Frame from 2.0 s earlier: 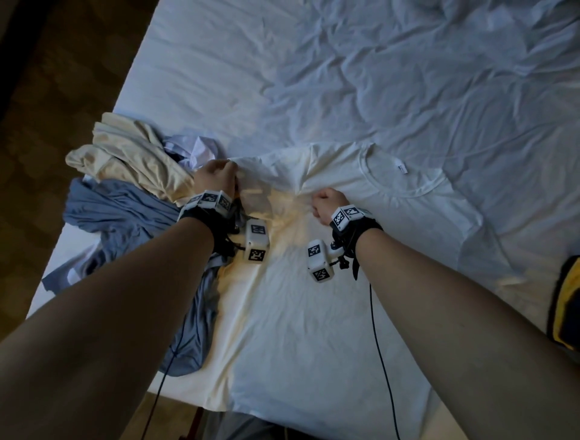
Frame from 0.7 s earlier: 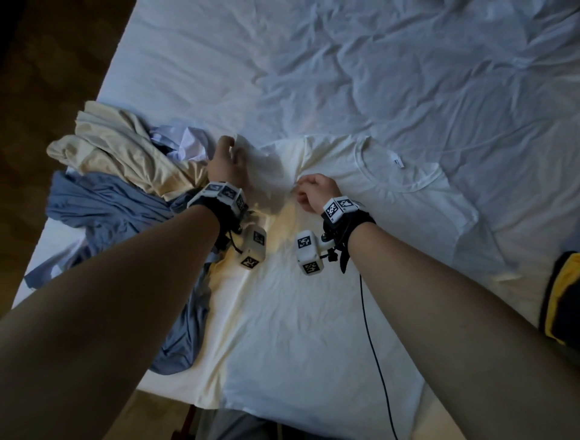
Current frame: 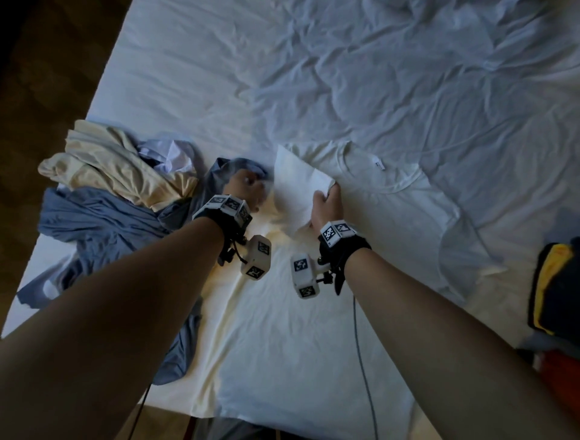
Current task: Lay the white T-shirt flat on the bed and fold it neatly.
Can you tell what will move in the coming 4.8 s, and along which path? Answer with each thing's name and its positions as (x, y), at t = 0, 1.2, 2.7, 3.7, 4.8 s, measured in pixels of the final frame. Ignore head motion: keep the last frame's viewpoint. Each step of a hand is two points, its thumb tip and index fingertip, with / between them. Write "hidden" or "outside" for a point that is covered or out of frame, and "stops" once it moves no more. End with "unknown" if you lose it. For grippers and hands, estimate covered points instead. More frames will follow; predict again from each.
white T-shirt: (331, 286) (371, 306) (396, 302) (361, 296) (366, 299)
left hand: (262, 185)/(260, 190) (418, 219)/(417, 222) (481, 241)/(472, 246) (415, 230)/(401, 225) (441, 213)/(418, 196)
right hand: (319, 194)/(328, 181) (466, 272)/(461, 263) (490, 271)/(491, 252) (476, 256)/(473, 254) (426, 259)/(424, 261)

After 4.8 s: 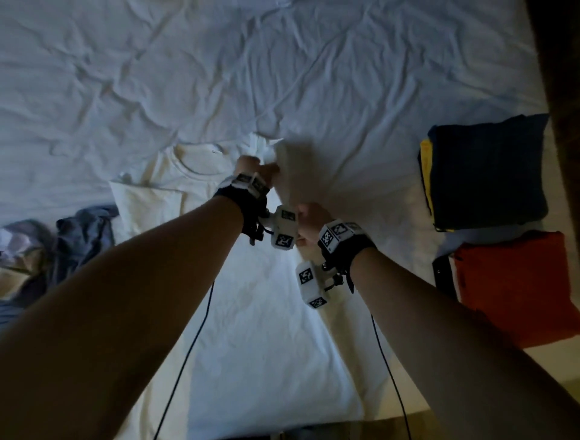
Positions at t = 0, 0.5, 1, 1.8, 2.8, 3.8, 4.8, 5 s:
white T-shirt: (245, 286) (222, 286) (219, 300) (210, 306) (198, 336) (191, 321) (189, 302) (197, 297)
left hand: (283, 170)/(265, 163) (224, 176)/(219, 170) (233, 236)/(237, 240) (274, 358)/(275, 362) (255, 439)/(253, 427) (144, 304)/(147, 307) (137, 200)/(136, 193) (137, 180)/(152, 181)
right hand: (285, 221)/(287, 223) (249, 234)/(246, 228) (268, 283)/(269, 284) (320, 400)/(318, 382) (301, 426)/(295, 413) (217, 303)/(211, 301) (117, 222)/(140, 197) (156, 197)/(158, 199)

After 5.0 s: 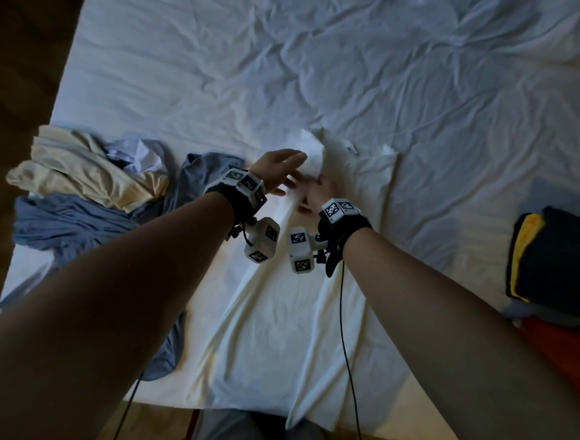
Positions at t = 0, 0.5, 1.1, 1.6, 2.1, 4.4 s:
white T-shirt: (304, 277) (308, 273) (308, 284) (304, 294) (310, 337) (324, 316)
left hand: (305, 154)/(305, 157) (283, 174)/(285, 179) (258, 268)/(259, 270) (226, 375)/(216, 358) (249, 432)/(248, 430) (263, 381)/(263, 379)
right hand: (303, 173)/(297, 174) (341, 184)/(338, 191) (305, 267)/(302, 274) (272, 341)/(267, 347) (242, 396)/(254, 380) (349, 396)/(346, 395)

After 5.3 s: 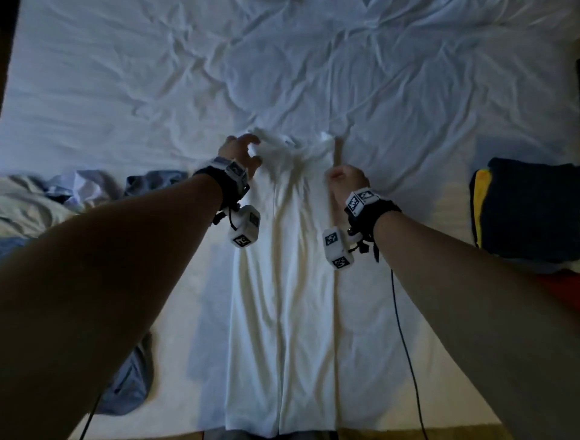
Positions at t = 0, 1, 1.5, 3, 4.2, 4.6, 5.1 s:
white T-shirt: (288, 272) (284, 262) (284, 273) (286, 328) (286, 233) (285, 235) (286, 273)
left hand: (260, 158)/(258, 144) (273, 150)/(264, 128) (253, 258)/(237, 256) (251, 437)/(253, 420) (237, 256)/(229, 250) (245, 316)/(236, 324) (239, 376)/(238, 370)
right hand: (333, 179)/(325, 175) (304, 153)/(306, 142) (324, 259)/(327, 270) (325, 431)/(321, 421) (334, 254)/(330, 243) (322, 313)/(326, 314) (327, 362)/(330, 358)

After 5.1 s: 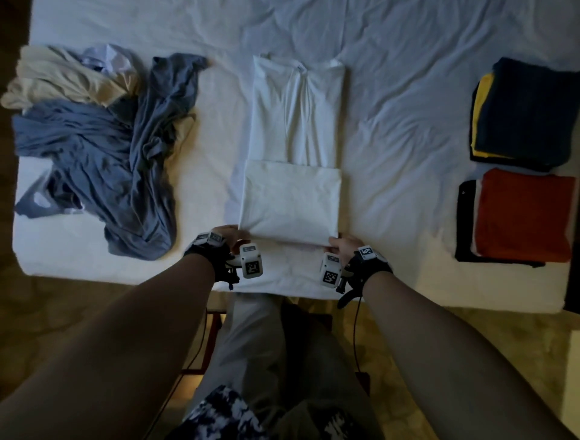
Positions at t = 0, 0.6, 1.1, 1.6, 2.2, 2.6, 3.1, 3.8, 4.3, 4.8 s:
white T-shirt: (295, 159) (294, 183) (300, 133) (296, 128) (313, 117) (409, 128) outside outside outside outside
left hand: (250, 237)/(248, 234) (250, 243)/(253, 231) (247, 106)/(246, 105) (267, 80)/(257, 80) (276, 97)/(273, 83) (380, 83)/(370, 69) outside outside outside outside/(560, 162)
right hand: (325, 239)/(327, 241) (332, 251)/(332, 239) (354, 124)/(352, 119) (333, 92)/(340, 95) (358, 112)/(363, 106) (494, 134)/(500, 120) outside outside outside outside

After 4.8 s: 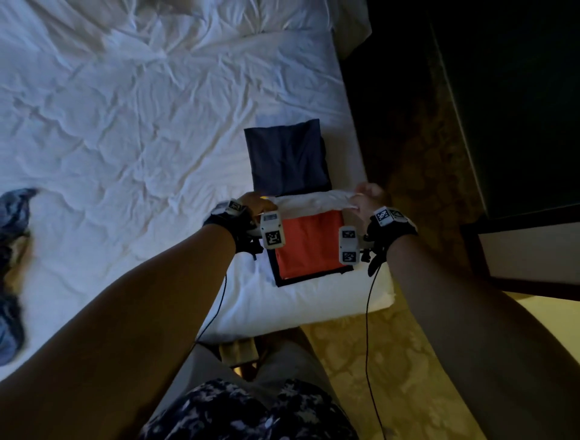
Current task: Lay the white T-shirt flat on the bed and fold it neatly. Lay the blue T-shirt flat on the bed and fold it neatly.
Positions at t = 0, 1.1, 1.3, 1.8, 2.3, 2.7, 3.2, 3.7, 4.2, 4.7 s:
white T-shirt: (310, 204) (309, 235) (305, 229) stops
blue T-shirt: (9, 263) (9, 263) (9, 263) (9, 263) (9, 263) (9, 263) outside outside outside outside
left hand: (275, 207)/(268, 201) (278, 256)/(274, 262) (267, 244)/(271, 248) (116, 227)/(125, 227) outside outside outside outside outside outside
right hand: (347, 201)/(354, 189) (355, 256)/(360, 252) (330, 245)/(325, 242) (201, 212)/(194, 210) (11, 241)/(4, 245) outside outside outside outside unknown

